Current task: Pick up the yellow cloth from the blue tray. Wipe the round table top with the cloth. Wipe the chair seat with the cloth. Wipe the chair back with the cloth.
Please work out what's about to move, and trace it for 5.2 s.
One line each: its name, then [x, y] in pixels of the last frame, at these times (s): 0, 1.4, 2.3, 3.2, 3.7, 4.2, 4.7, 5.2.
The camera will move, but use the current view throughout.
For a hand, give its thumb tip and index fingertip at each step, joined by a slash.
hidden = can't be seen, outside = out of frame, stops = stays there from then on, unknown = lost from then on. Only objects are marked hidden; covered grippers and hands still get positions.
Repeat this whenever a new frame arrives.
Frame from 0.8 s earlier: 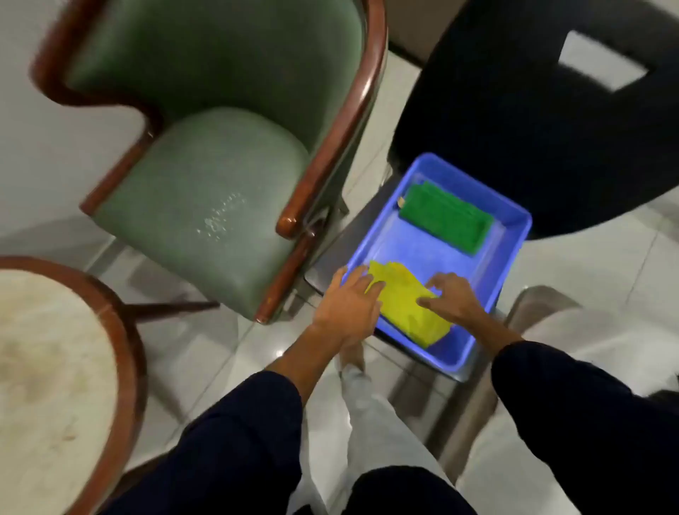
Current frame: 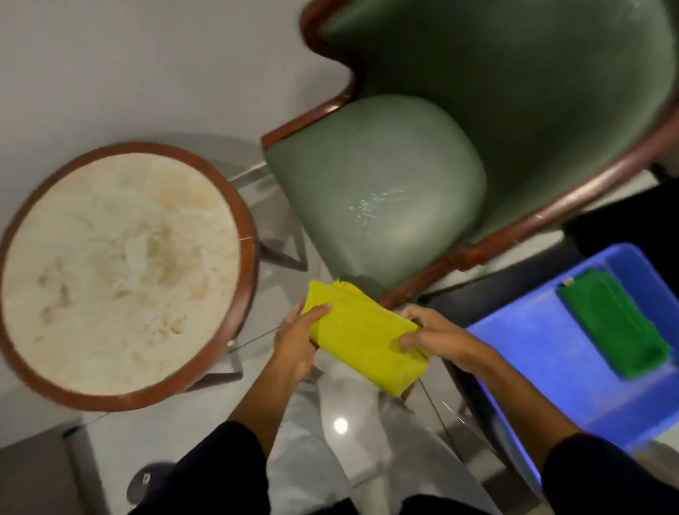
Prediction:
yellow cloth: [364, 337] [201, 300] [399, 220] [399, 162] [344, 267] [368, 235] outside outside
left hand: [333, 310]/[325, 299] [192, 294]/[189, 254] [280, 206]/[273, 192] [265, 206]/[258, 202] [324, 227]/[322, 217] [359, 238]/[365, 217] [592, 47]/outside [417, 14]/outside
right hand: [396, 351]/[393, 333] [217, 304]/[257, 297] [376, 214]/[413, 212] [366, 166]/[395, 154] [366, 298]/[388, 273] [380, 234]/[392, 224] outside [585, 15]/outside

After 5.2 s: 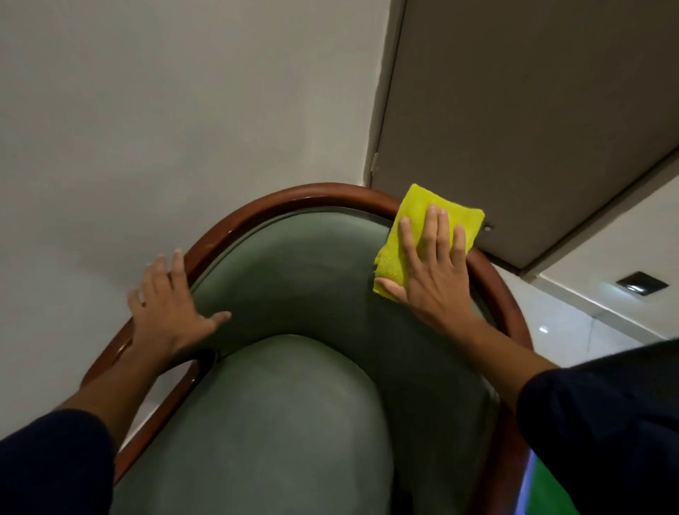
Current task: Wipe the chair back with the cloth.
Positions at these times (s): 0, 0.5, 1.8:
yellow cloth: [426, 239] [313, 223] outside
left hand: [226, 314]/[177, 253] [227, 324]/[182, 257] outside
right hand: [381, 278]/[410, 219] [336, 260]/[313, 228] outside

